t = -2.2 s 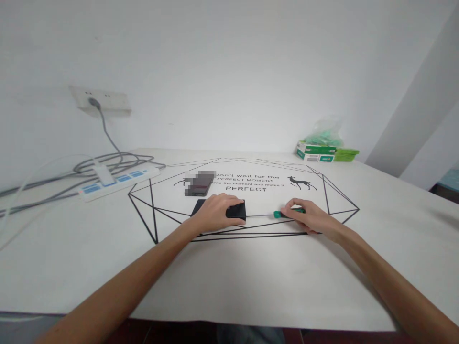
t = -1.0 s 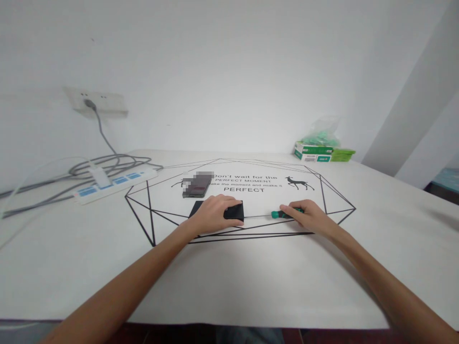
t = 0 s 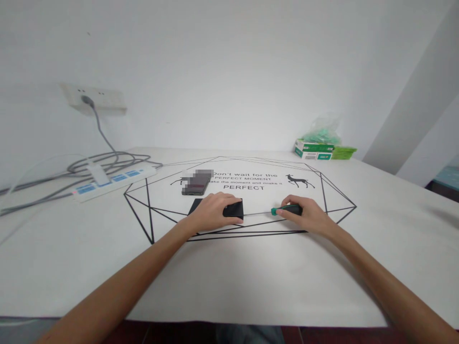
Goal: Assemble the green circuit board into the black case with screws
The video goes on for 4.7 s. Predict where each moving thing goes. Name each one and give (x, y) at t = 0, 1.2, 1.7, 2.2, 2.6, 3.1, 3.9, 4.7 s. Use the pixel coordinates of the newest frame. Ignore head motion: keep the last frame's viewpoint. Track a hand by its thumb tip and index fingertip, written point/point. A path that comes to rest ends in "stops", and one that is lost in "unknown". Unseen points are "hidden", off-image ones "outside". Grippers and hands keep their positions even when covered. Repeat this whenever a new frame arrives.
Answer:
right hand: (278, 211)/(285, 213) (278, 212)/(288, 218) (273, 211)/(283, 216) (273, 210)/(282, 215) (276, 212)/(282, 215) (274, 215)/(279, 210) (274, 217)/(280, 215) (276, 220)/(284, 217)

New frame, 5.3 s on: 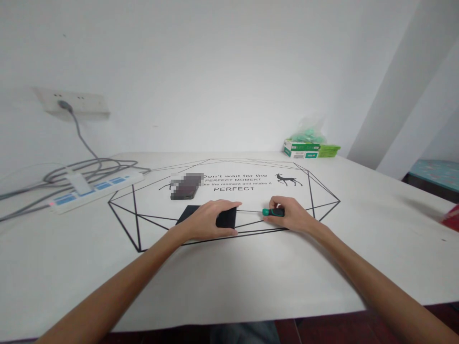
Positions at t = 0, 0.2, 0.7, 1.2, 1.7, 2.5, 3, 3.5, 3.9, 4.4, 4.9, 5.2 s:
left hand: (237, 234)/(242, 205) (237, 233)/(242, 204) (234, 237)/(245, 204) (232, 233)/(240, 201) (241, 239)/(246, 204) (242, 238)/(247, 205) (242, 239)/(248, 204) (242, 238)/(248, 203) (244, 237)/(247, 203) (244, 236)/(246, 203) (244, 225)/(244, 202) (238, 208)/(239, 203)

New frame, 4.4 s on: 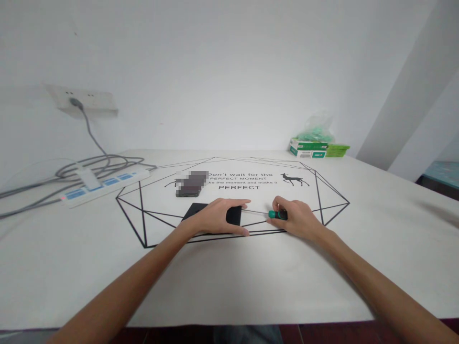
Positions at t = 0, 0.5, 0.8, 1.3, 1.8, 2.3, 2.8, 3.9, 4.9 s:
green and black screwdriver: (273, 214) (275, 209) (275, 208) (282, 200) (277, 218) stops
left hand: (249, 236)/(251, 202) (249, 224)/(249, 201) (242, 208)/(244, 202) (242, 198)/(241, 198) (238, 236)/(241, 208) (240, 235)/(241, 209) (241, 234)/(241, 207) (242, 228)/(239, 202) (243, 228)/(240, 203)
right hand: (268, 219)/(276, 214) (268, 211)/(282, 218) (268, 210)/(282, 217) (274, 201)/(286, 210) (269, 221)/(292, 225) (266, 224)/(288, 229) (267, 223)/(286, 230) (270, 224)/(282, 229) (268, 229)/(279, 221)

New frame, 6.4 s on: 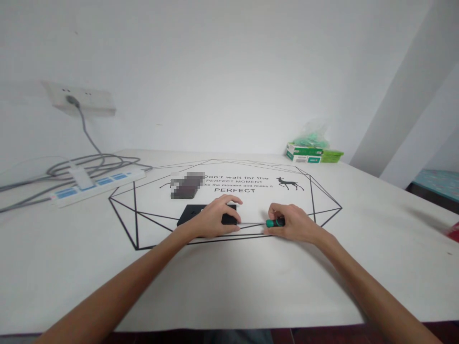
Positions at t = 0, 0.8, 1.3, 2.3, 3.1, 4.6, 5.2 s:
black rectangular case: (208, 217) (208, 217) (208, 218) (210, 217) (213, 222) (217, 215) (217, 216)
green and black screwdriver: (271, 224) (270, 221) (271, 223) (278, 205) (280, 205) (280, 210) (277, 214)
left hand: (239, 229)/(241, 227) (238, 228)/(239, 228) (238, 227)/(239, 228) (228, 203)/(228, 195) (235, 211)/(226, 183) (205, 221)/(218, 208) (246, 244)/(247, 209)
right hand: (263, 231)/(273, 223) (263, 223)/(274, 227) (262, 230)/(276, 224) (269, 206)/(282, 212) (271, 206)/(284, 212) (271, 210)/(286, 218) (268, 216)/(285, 223)

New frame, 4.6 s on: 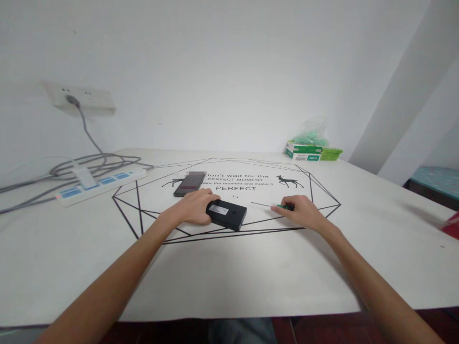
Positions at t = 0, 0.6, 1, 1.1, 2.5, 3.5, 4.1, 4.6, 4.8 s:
green and black screwdriver: (281, 206) (277, 211) stops
left hand: (208, 218)/(220, 206) (248, 239)/(249, 206) (248, 236)/(248, 207) (248, 236)/(248, 208) (247, 238)/(246, 209) stops
right hand: (272, 207)/(287, 215) (269, 212)/(286, 219) (269, 212)/(285, 220) (270, 212)/(286, 221) (270, 218)/(275, 213) (268, 216)/(277, 217) (268, 212)/(279, 219) (267, 218)/(277, 218) (268, 214)/(279, 219)

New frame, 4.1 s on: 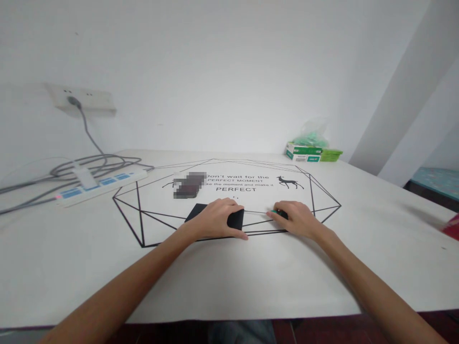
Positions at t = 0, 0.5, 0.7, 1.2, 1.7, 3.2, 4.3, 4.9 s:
left hand: (249, 241)/(245, 212) (249, 241)/(245, 211) (248, 241)/(245, 211) (249, 241)/(245, 212) (248, 240)/(246, 211) (250, 234)/(251, 205) (250, 227)/(250, 199) (248, 237)/(253, 199)

